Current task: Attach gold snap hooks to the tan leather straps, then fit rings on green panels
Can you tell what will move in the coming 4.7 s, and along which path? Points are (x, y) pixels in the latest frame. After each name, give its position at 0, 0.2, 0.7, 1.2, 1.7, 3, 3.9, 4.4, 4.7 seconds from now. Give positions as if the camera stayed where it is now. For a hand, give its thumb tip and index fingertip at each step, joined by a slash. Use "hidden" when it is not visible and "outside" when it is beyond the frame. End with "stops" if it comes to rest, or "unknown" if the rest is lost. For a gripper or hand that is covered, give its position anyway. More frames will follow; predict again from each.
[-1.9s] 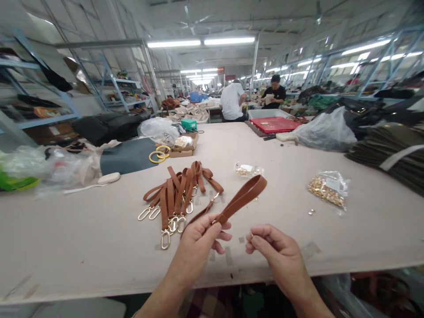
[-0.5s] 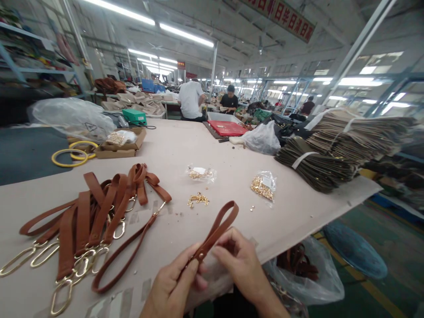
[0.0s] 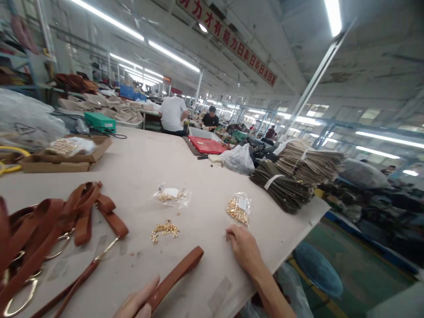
tan leather strap with gold snap hook: (70, 290) (70, 290) (70, 290) (70, 290) (70, 290) (82, 274) outside (146, 316) outside
right hand: (233, 234)/(227, 234) (233, 232)/(228, 233) (219, 259)/(221, 256) outside (173, 317)/(186, 302) (234, 288)/(230, 275) (163, 259)/(167, 273) (154, 312)/outside (160, 316)/outside

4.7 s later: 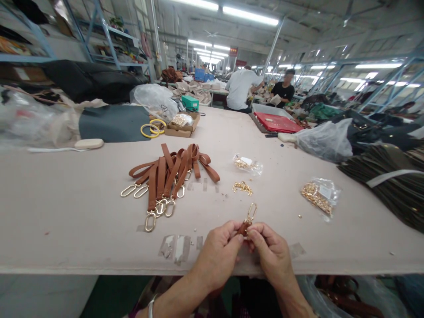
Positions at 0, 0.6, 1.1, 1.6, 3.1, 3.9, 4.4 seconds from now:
tan leather strap with gold snap hook: (243, 230) (246, 242) (244, 237) (237, 227) (243, 231) (310, 299) hidden
left hand: (245, 237)/(255, 232) (255, 248)/(257, 250) (250, 241)/(253, 243) (241, 230)/(244, 230) (242, 236)/(252, 234) (247, 233)/(243, 226) (283, 221)/(287, 225)
right hand: (251, 231)/(248, 241) (254, 240)/(258, 246) (270, 235)/(266, 232) (303, 216)/(298, 216) (250, 238)/(245, 238) (334, 277)/(318, 273) unknown

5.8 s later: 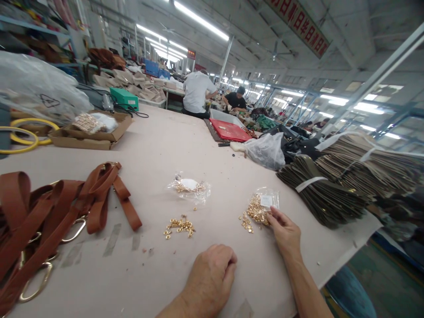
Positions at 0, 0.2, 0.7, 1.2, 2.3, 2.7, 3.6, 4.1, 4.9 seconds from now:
clear bag of gold rivet caps: (262, 208) (262, 207) (261, 207) (261, 207) (271, 192) (270, 190) (272, 204) (273, 213) (273, 213)
left hand: (228, 268)/(235, 271) (227, 267)/(234, 270) (236, 272)/(242, 273) (228, 266)/(235, 268) stops

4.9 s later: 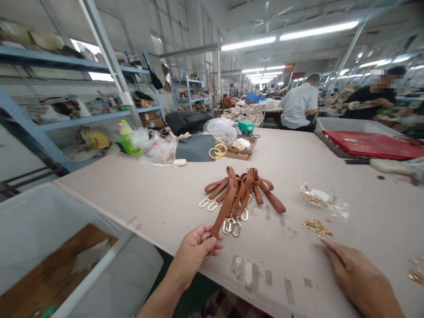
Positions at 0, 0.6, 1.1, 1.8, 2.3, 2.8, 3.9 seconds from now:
tan leather strap with gold snap hook: (223, 212) (326, 285) outside outside (345, 271) hidden (344, 263)
left hand: (219, 236)/(218, 231) (309, 289)/(302, 275) outside outside (334, 289)/(330, 290) unknown
right hand: (326, 254)/(320, 244) outside outside outside (391, 298)/(390, 303) (415, 257)/(400, 248) (338, 292)/(326, 290)

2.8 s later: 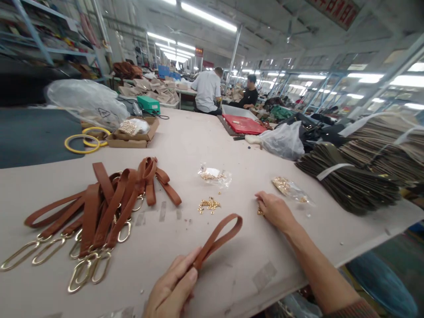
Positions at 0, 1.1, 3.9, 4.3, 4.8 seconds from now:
tan leather strap with gold snap hook: hidden (110, 222) (126, 214) (116, 230) (93, 272)
right hand: (261, 200)/(256, 197) (213, 285)/(201, 296) (270, 267)/(266, 255) (212, 224)/(210, 214) (214, 245)/(213, 236)

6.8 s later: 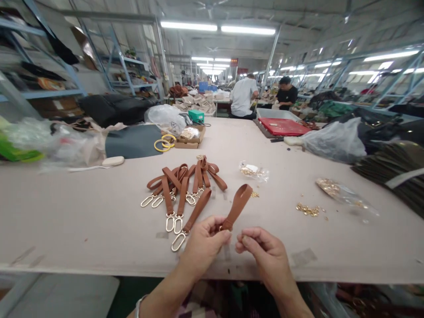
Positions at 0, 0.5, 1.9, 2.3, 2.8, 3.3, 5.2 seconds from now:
tan leather strap with gold snap hook: (236, 208) (252, 223) (257, 215) (257, 216) (262, 218) (266, 223) hidden
left hand: (233, 234)/(233, 225) (239, 249)/(252, 239) (244, 230)/(247, 222) (248, 238)/(250, 233) (246, 241)/(251, 239) (245, 244)/(255, 240) (191, 218)/(189, 216)
right hand: (243, 238)/(241, 239) (243, 248)/(241, 250) (328, 216)/(322, 212) (285, 234)/(287, 234) (257, 244)/(254, 246) (259, 246)/(251, 248) (342, 265)/(342, 258)

